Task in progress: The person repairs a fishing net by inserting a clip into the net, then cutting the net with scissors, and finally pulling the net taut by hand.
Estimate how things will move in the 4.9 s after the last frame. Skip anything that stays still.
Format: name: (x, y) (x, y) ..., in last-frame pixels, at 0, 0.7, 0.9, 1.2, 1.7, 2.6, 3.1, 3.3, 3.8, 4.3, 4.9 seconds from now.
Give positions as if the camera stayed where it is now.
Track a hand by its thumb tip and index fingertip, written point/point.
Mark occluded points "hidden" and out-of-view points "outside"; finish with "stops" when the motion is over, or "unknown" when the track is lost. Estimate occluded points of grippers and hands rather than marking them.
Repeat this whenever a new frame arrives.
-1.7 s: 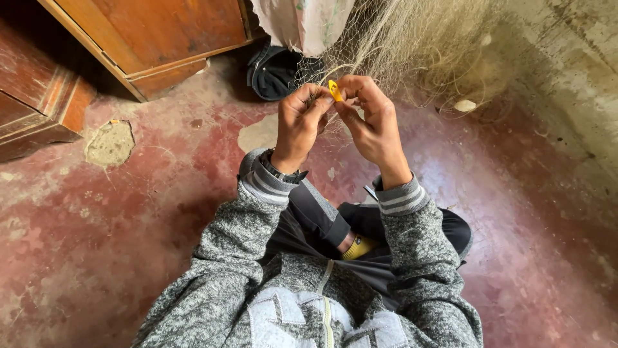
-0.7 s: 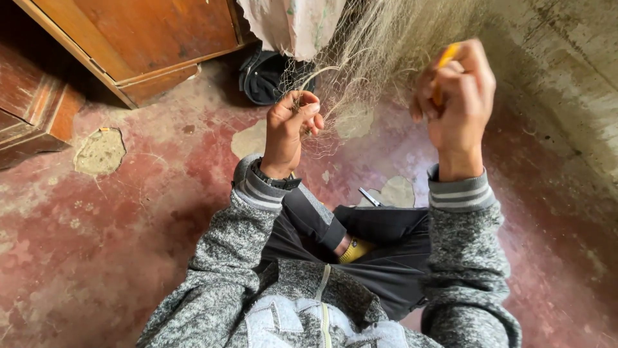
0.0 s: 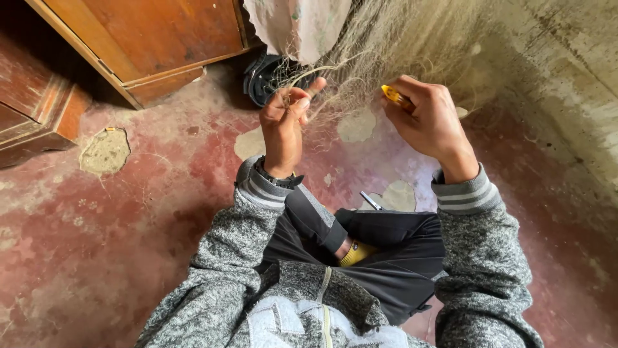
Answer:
yellow-orange netting needle: (394, 96) (416, 80) (419, 79) (434, 79) (402, 111) (389, 116) (407, 112) (398, 101) (396, 112) (394, 119) (421, 152)
pale fishing net: (365, 58) (366, 65) (366, 68) (370, 68) (370, 71) (377, 66) (387, 67) (382, 67) (371, 67) (373, 68) (388, 72)
left hand: (306, 97)/(308, 98) (308, 109)/(314, 110) (311, 113)/(315, 112) (309, 114)/(316, 116) (304, 116)/(318, 107) (303, 110)/(329, 104) (307, 110)/(335, 109) (304, 114)/(331, 112) (300, 111)/(329, 108) (302, 114)/(333, 116) (309, 120)/(337, 117)
right hand: (386, 107)/(387, 106) (401, 80)/(407, 89) (407, 77)/(408, 82) (418, 76)/(420, 80) (384, 116)/(381, 107) (375, 116)/(366, 111) (388, 109)/(387, 93) (375, 97)/(370, 92) (373, 113)/(370, 115) (372, 120)/(370, 121) (393, 147)/(389, 149)

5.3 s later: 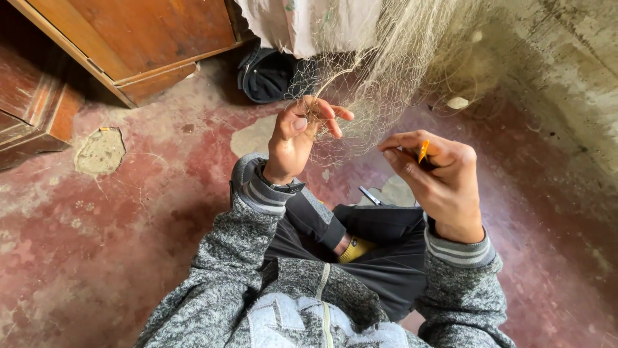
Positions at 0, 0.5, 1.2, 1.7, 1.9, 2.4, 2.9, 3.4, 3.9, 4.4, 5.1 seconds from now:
yellow-orange netting needle: (424, 153) (463, 99) (449, 128) (426, 61) (407, 57) (409, 61) (414, 79) (412, 83) (371, 209) (377, 145) (381, 156)
pale fishing net: (380, 64) (378, 64) (367, 59) (365, 61) (360, 63) (364, 66) (363, 67) (363, 64) (364, 71) (367, 73) (369, 73)
left hand: (302, 122)/(332, 118) (300, 121)/(326, 116) (298, 128)/(319, 129) (313, 139)/(323, 134) (306, 140)/(317, 137) (308, 145)/(321, 141) (305, 143)/(317, 143) (305, 141)/(318, 138) (300, 139)/(319, 139) (298, 140)/(319, 138) (296, 140)/(318, 139)
right hand: (382, 148)/(380, 147) (428, 100)/(421, 99) (420, 127)/(415, 125) (399, 52)/(397, 54) (385, 43)/(384, 50) (387, 46)/(385, 50) (399, 58)/(396, 57) (394, 61)/(392, 62) (349, 192)/(344, 189) (355, 137)/(353, 112) (371, 140)/(371, 121)

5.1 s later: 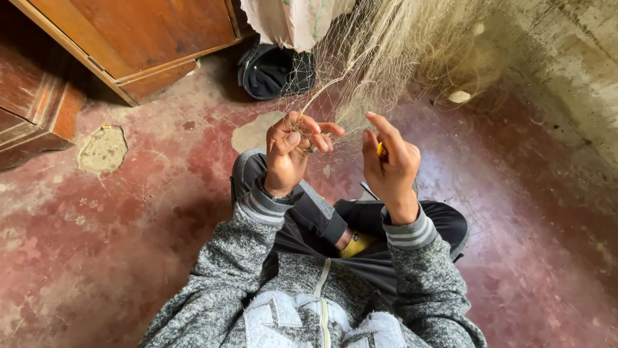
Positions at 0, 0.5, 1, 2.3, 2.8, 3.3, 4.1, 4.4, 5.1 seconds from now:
yellow-orange netting needle: (380, 149) (363, 147) (362, 152) (367, 131) (372, 142) (375, 143) (446, 125) (416, 157) (343, 174)
pale fishing net: (367, 66) (367, 66) (365, 65) (369, 64) (372, 66) (374, 68) (370, 67) (370, 67) (374, 50)
left hand: (294, 135)/(317, 133) (289, 134)/(312, 132) (282, 131)/(310, 130) (292, 134)/(316, 130) (294, 138)/(318, 136) (297, 143)/(319, 139) (301, 139)/(320, 142) (304, 132)/(320, 143) (323, 116)/(330, 130)
right hand: (369, 133)/(369, 114) (357, 132)/(353, 111) (360, 133)/(352, 119) (344, 123)/(344, 115) (356, 130)/(350, 128) (354, 130)/(350, 127) (418, 125)/(403, 119) (391, 152)/(371, 150) (341, 161)/(328, 142)

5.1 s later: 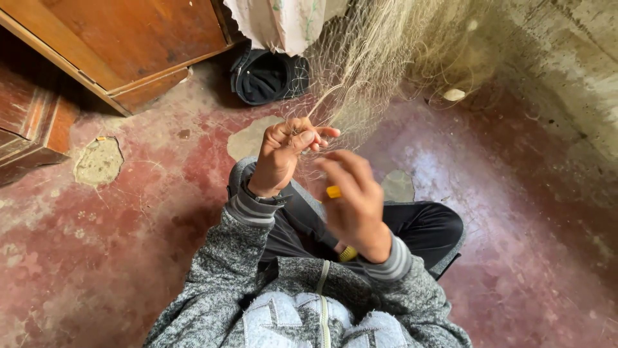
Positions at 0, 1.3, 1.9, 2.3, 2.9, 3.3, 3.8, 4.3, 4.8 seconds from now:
yellow-orange netting needle: (334, 192) (337, 205) (217, 268) (377, 129) (376, 106) (359, 114) (358, 116) (361, 118) (369, 132)
pale fishing net: (361, 66) (383, 60) (355, 56) (355, 53) (375, 49) stops
left hand: (313, 133)/(320, 146) (342, 121)/(345, 142) (326, 128)/(327, 138) (313, 118)/(318, 131) (337, 127)/(340, 136) (336, 123)/(338, 134) (335, 122)/(340, 131) (331, 115)/(335, 122) (340, 116)/(342, 123)
right hand: (331, 179)/(318, 161) (321, 197)/(310, 185) (205, 255)/(201, 235) (381, 140)/(362, 114) (379, 108)/(372, 102) (365, 115)/(356, 111) (361, 116)/(363, 110) (363, 118)/(362, 111) (368, 124)/(364, 120)

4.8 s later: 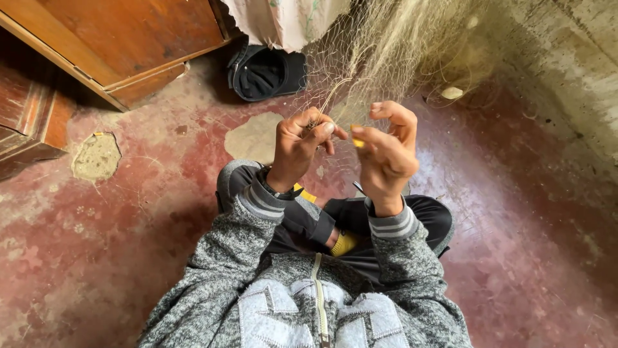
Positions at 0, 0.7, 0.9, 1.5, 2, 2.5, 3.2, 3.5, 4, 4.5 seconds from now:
yellow-orange netting needle: (359, 143) (413, 144) (426, 150) (398, 75) (402, 68) (361, 94) (329, 85) (329, 93) (357, 102) (433, 138)
pale fishing net: (369, 63) (367, 66) (365, 66) (355, 63) (358, 57) (347, 56) (336, 53) (333, 53) (345, 57) (395, 72)
left hand: (332, 125)/(335, 131) (322, 124)/(325, 128) (323, 126)/(325, 127) (330, 115)/(336, 102) (328, 106)/(330, 111) (304, 100)/(311, 105) (291, 104)/(300, 107) (305, 108)/(298, 99) (303, 108)/(298, 95) (360, 100)/(358, 98)
right hand: (358, 135)/(354, 131) (385, 145)/(380, 141) (391, 146)/(388, 144) (396, 58)/(385, 65) (398, 50)/(388, 54) (374, 98)/(362, 92) (341, 81)/(331, 78) (339, 90)/(327, 84) (322, 102)/(318, 95) (405, 124)/(402, 127)

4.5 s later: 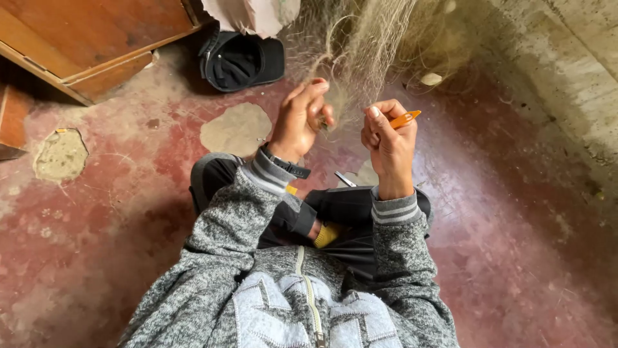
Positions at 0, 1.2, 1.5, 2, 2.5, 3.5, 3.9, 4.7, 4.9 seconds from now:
yellow-orange netting needle: (401, 121) (370, 111) (364, 112) (369, 106) (324, 74) (245, 178) (205, 229) (284, 149) (280, 159)
pale fishing net: (359, 52) (329, 38) (323, 37) (320, 37) (316, 35) (320, 40) (328, 45) (332, 46) (334, 46)
left hand: (325, 84)/(323, 82) (294, 77)/(294, 92) (287, 81)/(293, 92) (284, 86)/(286, 95) (284, 88)/(286, 95) (291, 87)/(293, 95) (301, 102)/(287, 101) (311, 108)/(302, 103) (315, 111)/(301, 105)
right hand: (372, 107)/(370, 110) (336, 99)/(338, 102) (329, 97)/(330, 101) (380, 80)/(352, 74) (329, 64)/(339, 77) (273, 159)/(275, 153) (211, 216)/(197, 213) (285, 154)/(279, 145) (280, 162)/(275, 150)

